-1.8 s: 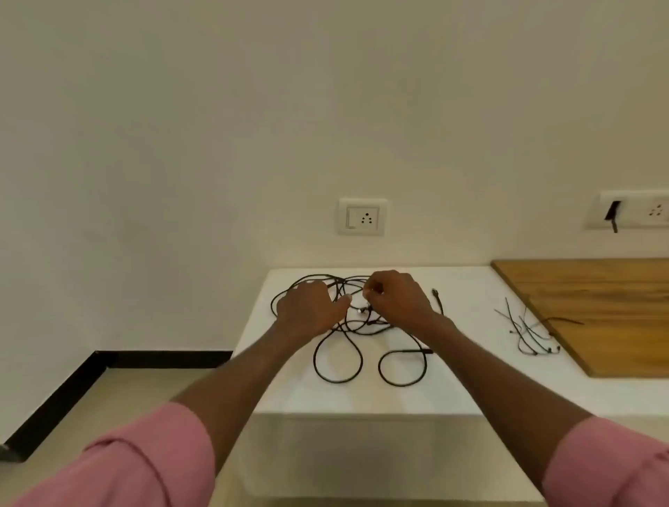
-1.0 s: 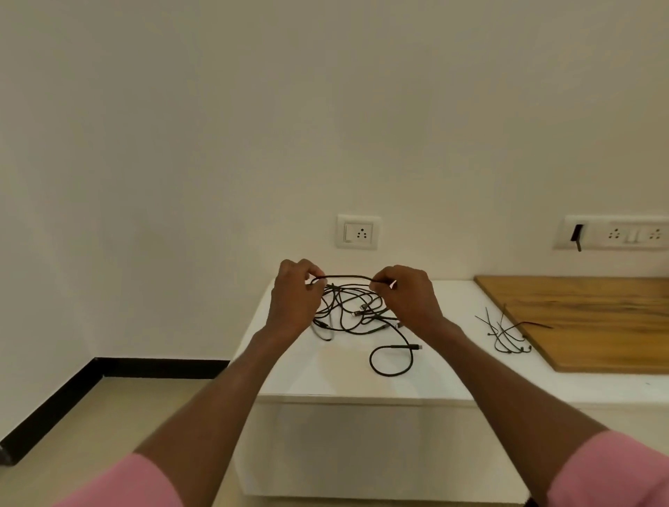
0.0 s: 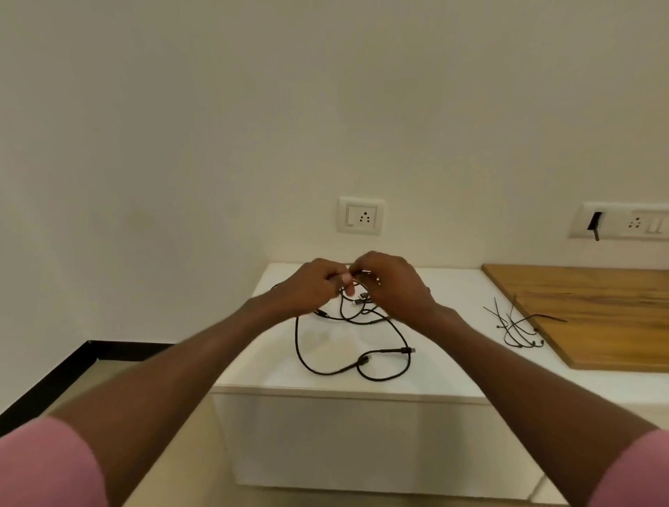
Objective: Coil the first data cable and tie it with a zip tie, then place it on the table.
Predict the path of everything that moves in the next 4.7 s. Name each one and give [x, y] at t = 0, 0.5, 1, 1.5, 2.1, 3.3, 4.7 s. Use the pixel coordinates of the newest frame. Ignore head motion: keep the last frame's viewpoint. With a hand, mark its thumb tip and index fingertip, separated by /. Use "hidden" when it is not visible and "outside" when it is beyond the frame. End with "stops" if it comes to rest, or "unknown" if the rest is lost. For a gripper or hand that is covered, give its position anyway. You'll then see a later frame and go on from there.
black data cable: [348, 287] [340, 253] [334, 236] [327, 274] [320, 257] [316, 256] [342, 239]
left hand: [350, 276]/[351, 295] [316, 249]/[313, 269] [296, 218]/[307, 222] [326, 233]/[336, 246] [327, 243]/[342, 258] [314, 219]/[330, 223] [332, 223]/[351, 227]
right hand: [360, 275]/[349, 271] [381, 275]/[377, 255] [360, 248]/[356, 258] [323, 278]/[323, 276] [344, 241]/[344, 250] [330, 279]/[331, 291] [339, 259]/[341, 281]

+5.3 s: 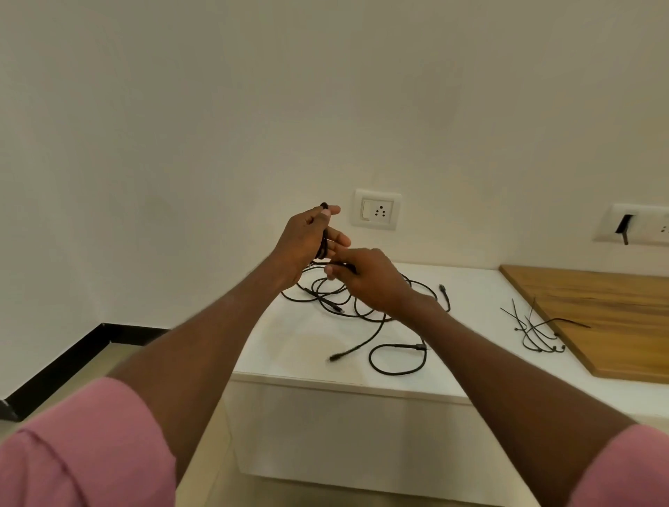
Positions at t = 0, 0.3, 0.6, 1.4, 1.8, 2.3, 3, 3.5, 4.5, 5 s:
black data cable: [323, 243] [320, 262] [338, 252] [325, 251] [326, 274] [354, 276] [370, 274] [409, 294] [408, 283] [385, 262]
black zip tie: hidden hidden hidden hidden hidden hidden hidden hidden [461, 277] [388, 284]
left hand: [324, 212]/[338, 212] [329, 241]/[340, 256] [342, 242]/[356, 261] [333, 230]/[346, 232] [341, 250]/[339, 271] [358, 248]/[353, 271] [365, 259]/[368, 262] [404, 276]/[405, 277] [399, 269]/[399, 269] [373, 254]/[373, 253]
right hand: [331, 265]/[333, 276] [342, 247]/[350, 258] [367, 232]/[365, 243] [324, 286]/[328, 293] [336, 255]/[351, 259] [366, 248]/[359, 244] [381, 251]/[384, 255] [471, 288]/[472, 294] [467, 284]/[466, 289] [388, 283]/[387, 288]

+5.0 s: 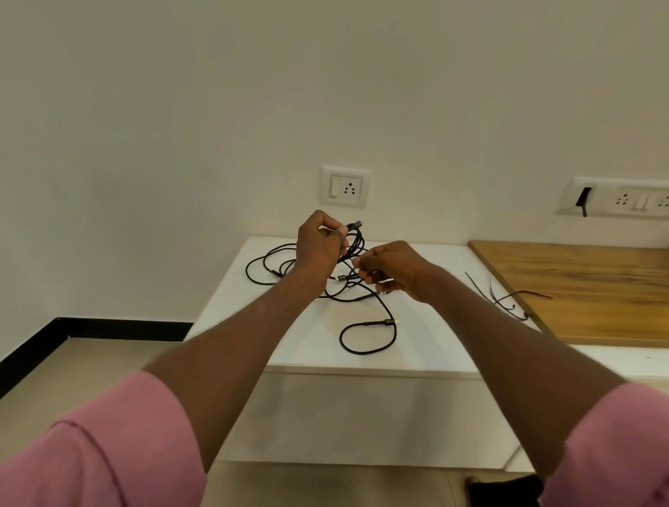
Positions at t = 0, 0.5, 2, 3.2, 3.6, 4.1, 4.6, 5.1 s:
black data cable: [352, 240] [346, 238] [334, 257] [336, 256] [340, 252] [339, 253] [340, 254] [338, 261]
black zip tie: [355, 263] [335, 237] [337, 235] [337, 240] [340, 236] [340, 239] [341, 242] [344, 235]
left hand: [340, 233]/[339, 231] [337, 235]/[326, 230] [330, 242]/[327, 241] [327, 245]/[330, 245] [329, 240]/[329, 239] [329, 242]/[329, 240] [338, 239]/[334, 242] [338, 239]/[341, 236]
right hand: [355, 262]/[355, 268] [346, 251]/[342, 253] [346, 240]/[343, 236] [346, 242]/[343, 240] [351, 236]/[347, 233] [349, 238]/[345, 234] [351, 241]/[349, 237] [351, 235]/[349, 233]

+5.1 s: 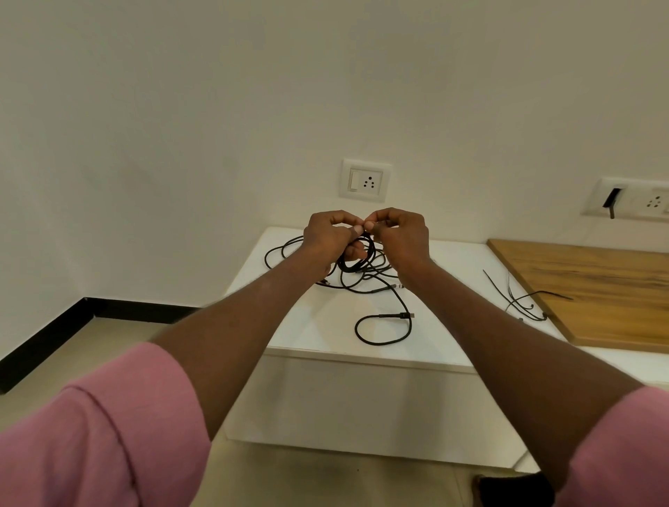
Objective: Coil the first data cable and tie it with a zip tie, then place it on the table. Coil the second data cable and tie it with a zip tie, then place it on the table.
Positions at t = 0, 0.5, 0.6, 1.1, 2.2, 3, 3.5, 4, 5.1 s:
black data cable: [356, 252] [357, 253] [360, 255] [346, 246] [349, 249] [349, 251] [344, 249] [346, 232] [268, 296]
black zip tie: [364, 227] [367, 227] [366, 228] [363, 230] [359, 245] [363, 242] [355, 240] [348, 236] [277, 292]
left hand: [357, 231]/[361, 227] [359, 233]/[363, 230] [361, 233]/[364, 232] [345, 231]/[351, 230] [346, 248]/[350, 233] [348, 243]/[355, 247] [350, 240]/[355, 243] [340, 235]/[337, 240] [272, 278]/[270, 285]
right hand: [371, 227]/[368, 225] [375, 227]/[368, 228] [375, 229]/[368, 230] [375, 228]/[365, 228] [361, 248]/[358, 249] [380, 252]/[361, 248] [367, 245]/[359, 252] [353, 246]/[340, 244] [294, 290]/[293, 282]

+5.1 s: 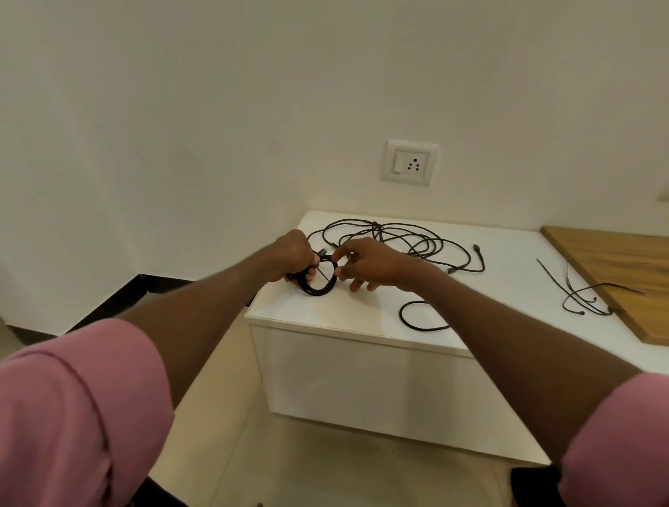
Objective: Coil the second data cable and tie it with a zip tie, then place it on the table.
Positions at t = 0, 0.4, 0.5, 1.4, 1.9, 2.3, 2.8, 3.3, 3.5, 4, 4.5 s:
black data cable: [418, 301] [418, 301] [418, 301] [496, 293] [480, 229] [441, 189] [410, 205] [440, 216] [451, 207] [454, 209] [447, 196]
left hand: [315, 260]/[313, 267] [316, 265]/[300, 265] [323, 255]/[306, 253] [404, 269]/[410, 266] [398, 240]/[399, 244] [385, 206]/[389, 220] [347, 162]/[366, 169] [404, 210]/[409, 240] [404, 207]/[416, 232] [413, 215]/[423, 232] [408, 171]/[427, 176]
right hand: [339, 272]/[337, 264] [367, 252]/[365, 258] [382, 242]/[381, 248] [471, 251]/[471, 231] [483, 233]/[473, 219] [430, 204]/[421, 227] [421, 250]/[422, 258] [412, 217]/[415, 219] [432, 200]/[432, 205] [436, 200]/[433, 209] [417, 219]/[411, 230]

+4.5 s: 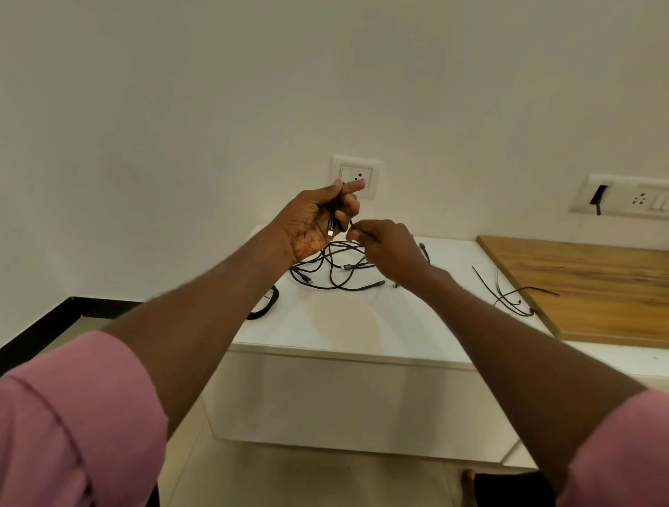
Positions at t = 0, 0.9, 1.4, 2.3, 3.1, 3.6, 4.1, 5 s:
black data cable: [343, 214] [336, 230] [354, 214] [334, 216] [341, 210] [326, 198] [326, 235] [351, 237]
left hand: [343, 187]/[363, 192] [346, 217]/[357, 238] [353, 197]/[374, 205] [339, 193]/[348, 198] [336, 188]/[341, 192] [318, 173]/[340, 176] [336, 218]/[344, 241] [347, 207]/[357, 223]
right hand: [357, 232]/[352, 243] [359, 211]/[362, 218] [376, 206]/[371, 235] [340, 242]/[341, 254] [371, 194]/[364, 212] [336, 250]/[339, 257] [343, 224]/[346, 227] [360, 208]/[348, 213]

